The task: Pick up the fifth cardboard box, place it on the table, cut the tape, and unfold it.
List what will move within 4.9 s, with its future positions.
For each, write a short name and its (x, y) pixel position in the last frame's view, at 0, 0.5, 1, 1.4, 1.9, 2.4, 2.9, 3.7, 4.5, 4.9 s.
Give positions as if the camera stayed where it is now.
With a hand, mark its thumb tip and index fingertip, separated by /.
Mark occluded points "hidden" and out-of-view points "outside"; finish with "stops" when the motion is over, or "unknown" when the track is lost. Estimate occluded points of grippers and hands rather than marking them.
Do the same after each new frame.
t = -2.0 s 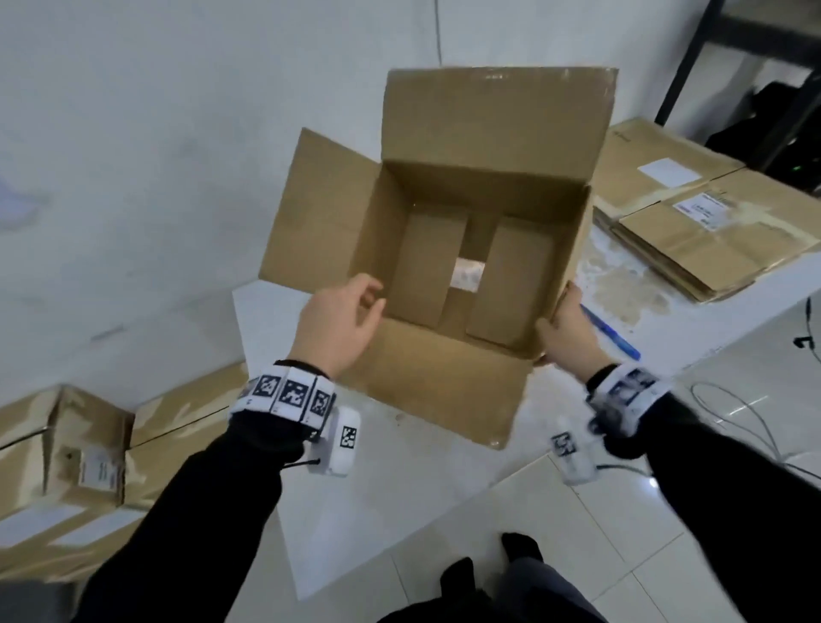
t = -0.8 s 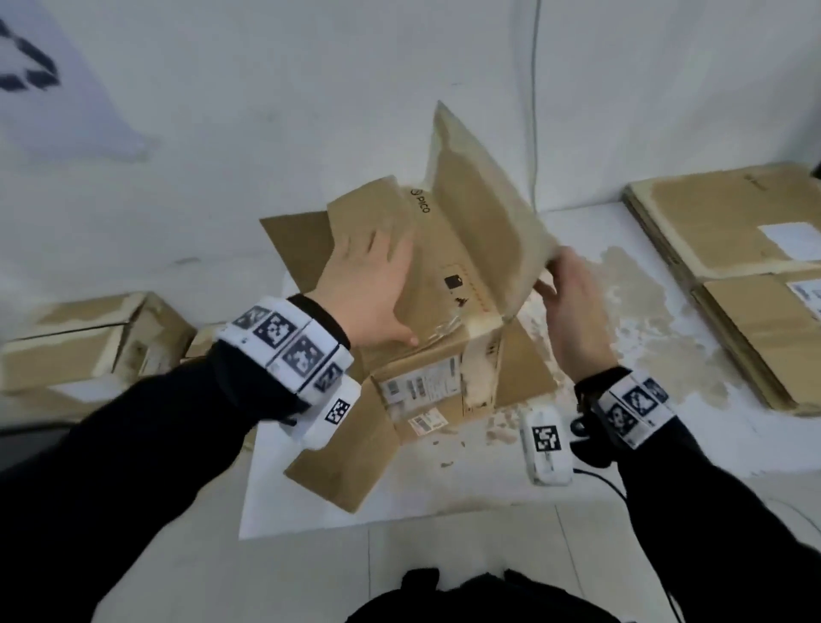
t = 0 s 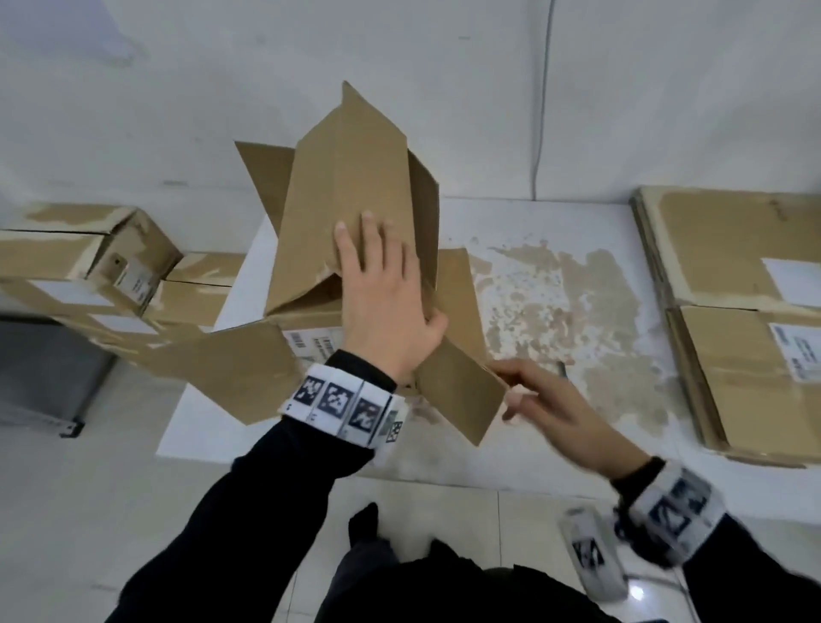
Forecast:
brown PICO cardboard box with shipping labels: (353, 270) (332, 290) (366, 273) (385, 271) (386, 307) (381, 295) (389, 305) (387, 334) (562, 314) (790, 306)
left hand: (447, 301)/(405, 234) (383, 361)/(375, 320) (404, 322)/(391, 288) (450, 294)/(429, 252) (400, 368)/(406, 331) (357, 297)/(359, 295) (394, 271)/(403, 248) (304, 301)/(285, 310) (454, 253)/(440, 268) (682, 243)/(664, 254)
right hand: (504, 388)/(478, 369) (399, 275)/(404, 233) (483, 251)/(470, 257) (461, 347)/(468, 329) (393, 365)/(405, 336) (414, 319)/(427, 302) (392, 271)/(406, 253) (480, 329)/(503, 335) (720, 308)/(728, 311) outside

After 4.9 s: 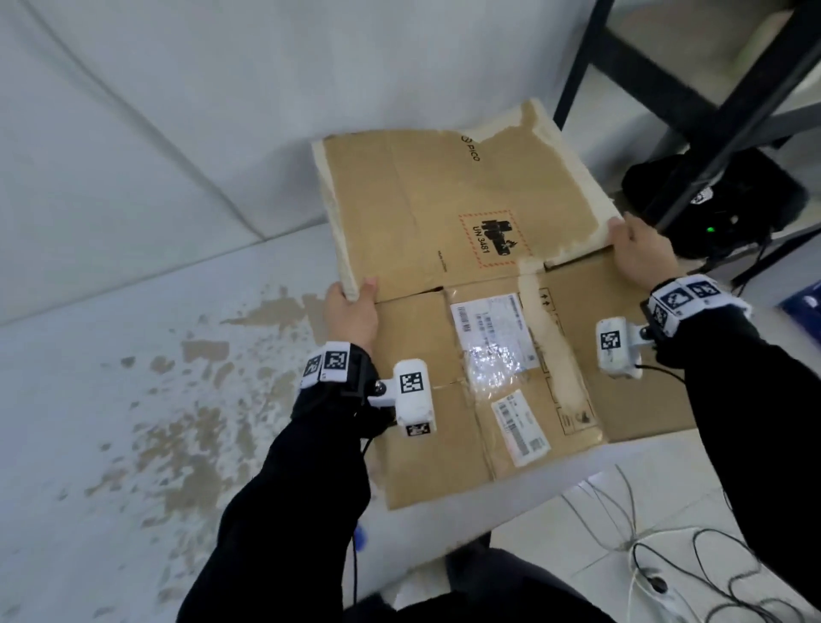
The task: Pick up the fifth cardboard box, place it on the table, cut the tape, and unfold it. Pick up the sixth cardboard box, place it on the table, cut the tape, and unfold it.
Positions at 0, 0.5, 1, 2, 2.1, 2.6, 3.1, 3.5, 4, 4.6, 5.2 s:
brown PICO cardboard box with shipping labels: (494, 289) (522, 278) (511, 280) stops
brown cardboard box with torn tape marks: outside outside outside outside outside outside outside outside outside outside (16, 502)
left hand: (367, 274)/(362, 286) (426, 296)/(399, 284) (415, 366)/(414, 355) outside outside outside outside outside outside outside outside
right hand: (615, 223)/(629, 219) (546, 301)/(582, 269) (540, 316)/(571, 286) outside outside outside outside outside outside outside outside

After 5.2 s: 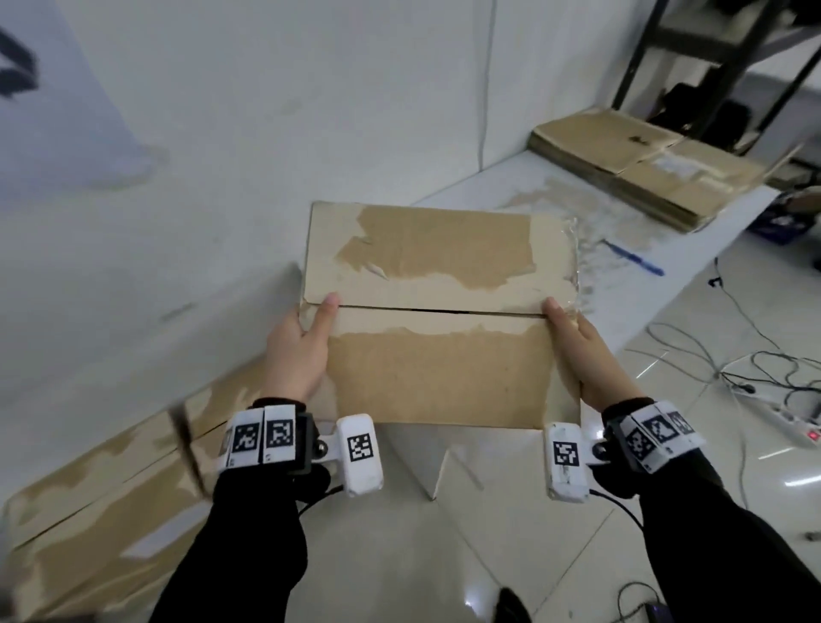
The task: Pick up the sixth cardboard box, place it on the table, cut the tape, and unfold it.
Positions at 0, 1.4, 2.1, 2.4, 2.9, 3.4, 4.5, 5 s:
brown cardboard box with torn tape marks: (443, 312) (432, 279) (440, 251) (421, 252) (394, 308) (425, 306) (453, 304) (447, 300)
blue utility knife: (634, 257) (634, 257) (629, 252) (628, 250) (625, 247) (563, 162) (470, 180) (472, 183)
left hand: (337, 286)/(336, 303) (628, 196)/(574, 174) (641, 166)/(607, 146) (615, 183)/(577, 187) (568, 234)/(523, 234) (522, 236)/(501, 236) (493, 220)/(447, 214) (485, 225)/(445, 212)
right hand: (546, 296)/(535, 297) (613, 220)/(602, 216) (633, 176)/(612, 182) (624, 187)/(619, 149) (624, 258)/(631, 250) (563, 165)/(566, 171) (480, 168)/(466, 175) (476, 171)/(470, 183)

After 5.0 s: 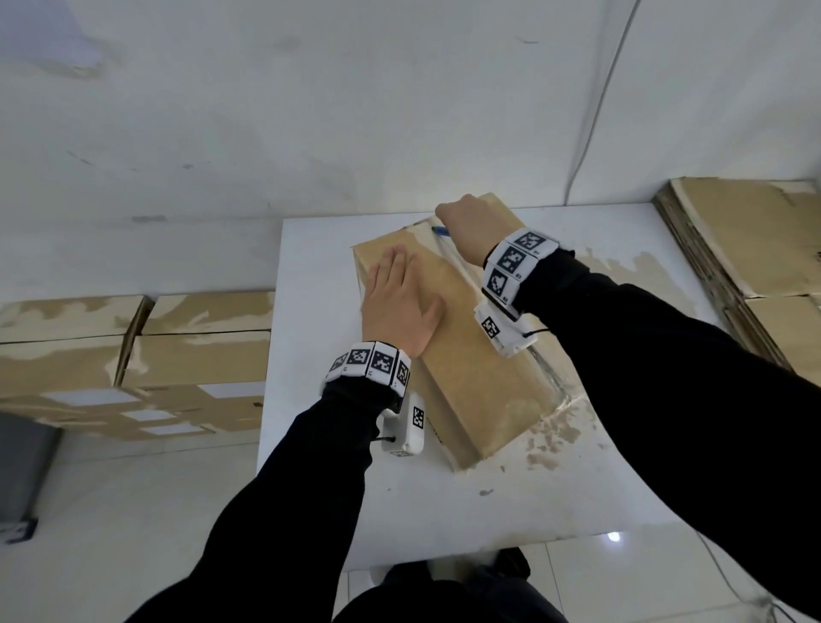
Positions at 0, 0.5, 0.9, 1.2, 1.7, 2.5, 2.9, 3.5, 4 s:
brown cardboard box with torn tape marks: (464, 328) (461, 326) (484, 327) (492, 330) (488, 326) (514, 334) (522, 333) stops
blue utility knife: (441, 231) (496, 295) (586, 401) (580, 378) (571, 384) (606, 424) (608, 422) (619, 422) (625, 426)
left hand: (440, 291)/(410, 249) (438, 293)/(409, 250) (435, 290)/(411, 251) (491, 335)/(502, 316) (487, 331)/(501, 321) (575, 389)/(547, 378) (575, 365)/(549, 368) (558, 378)/(542, 370) (508, 399)/(537, 362)
right hand: (460, 216)/(451, 228) (511, 280)/(510, 290) (624, 407)/(613, 410) (611, 388)/(598, 386) (606, 367)/(603, 387) (627, 432)/(614, 428) (624, 433)/(614, 432) (629, 429)/(608, 419) (629, 421)/(610, 419)

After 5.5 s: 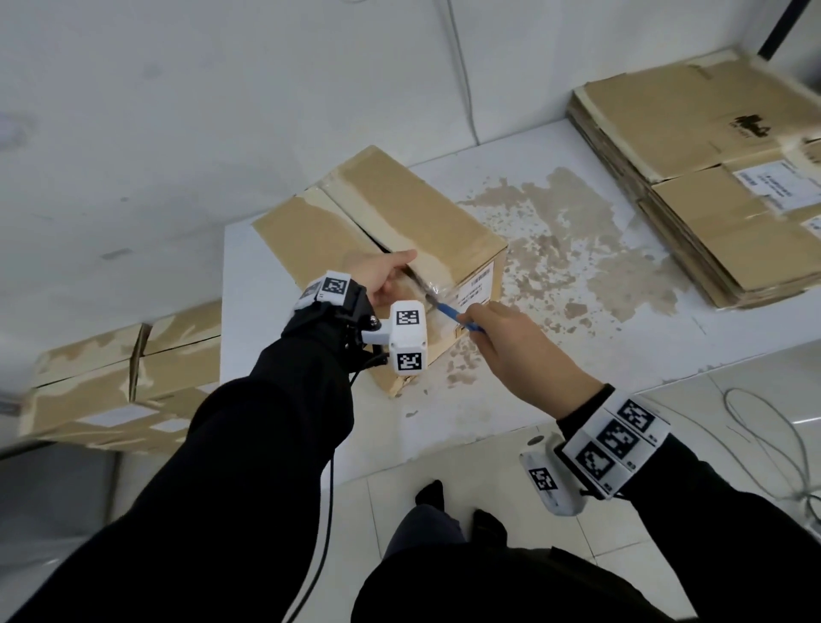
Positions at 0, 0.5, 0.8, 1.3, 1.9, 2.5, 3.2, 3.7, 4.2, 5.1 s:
brown cardboard box with torn tape marks: (385, 257) (385, 255) (382, 258) (406, 286) (373, 279) (384, 280) (401, 276) (405, 272) (405, 266) (421, 277)
blue utility knife: (455, 316) (461, 312) (488, 301) (539, 243) (500, 272) (500, 260) (516, 260) (522, 275) (509, 242) (565, 299)
left hand: (415, 255)/(401, 269) (413, 258)/(402, 265) (412, 256)/(406, 262) (378, 310)/(371, 300) (449, 303)/(427, 267) (448, 307)/(434, 258) (456, 289)/(436, 273) (448, 245)/(449, 257) (447, 237)/(450, 248) (396, 304)/(397, 303)
right hand: (471, 331)/(464, 330) (490, 333)/(469, 318) (514, 320)/(497, 306) (560, 261)/(550, 267) (512, 284)/(502, 296) (525, 246)/(506, 253) (546, 251)/(527, 250) (545, 271)/(522, 267) (562, 253)/(529, 238) (467, 300)/(451, 287)

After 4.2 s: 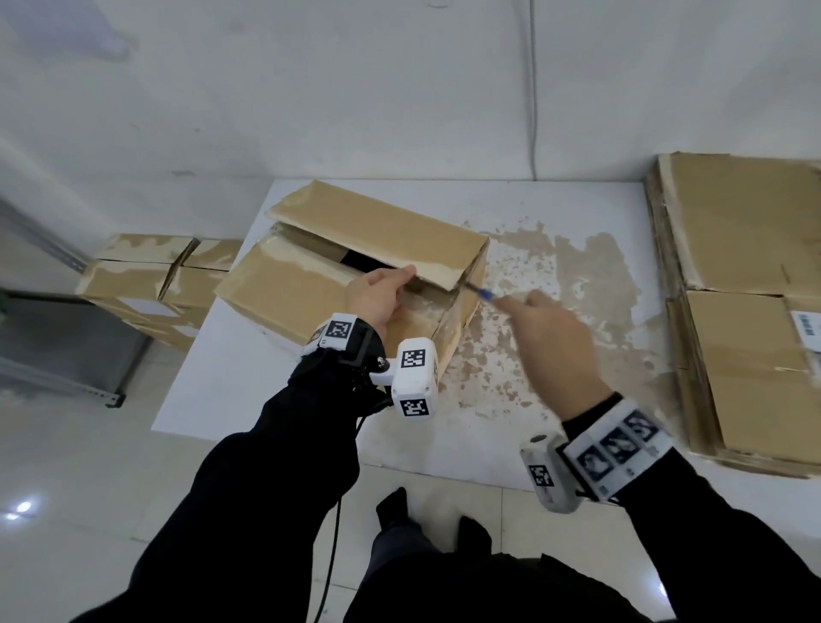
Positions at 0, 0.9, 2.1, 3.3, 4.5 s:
brown cardboard box with torn tape marks: (359, 283) (358, 301) (321, 289) (264, 272) (278, 284)
blue utility knife: (485, 295) (540, 370) stops
left hand: (414, 270)/(408, 281) (306, 320)/(314, 317) (256, 286)/(250, 243) (286, 282)/(303, 217) (376, 303)/(308, 208)
right hand: (523, 328)/(496, 300) (403, 338)/(402, 318) (424, 322)/(479, 316) (412, 331)/(406, 333) (387, 328)/(404, 347)

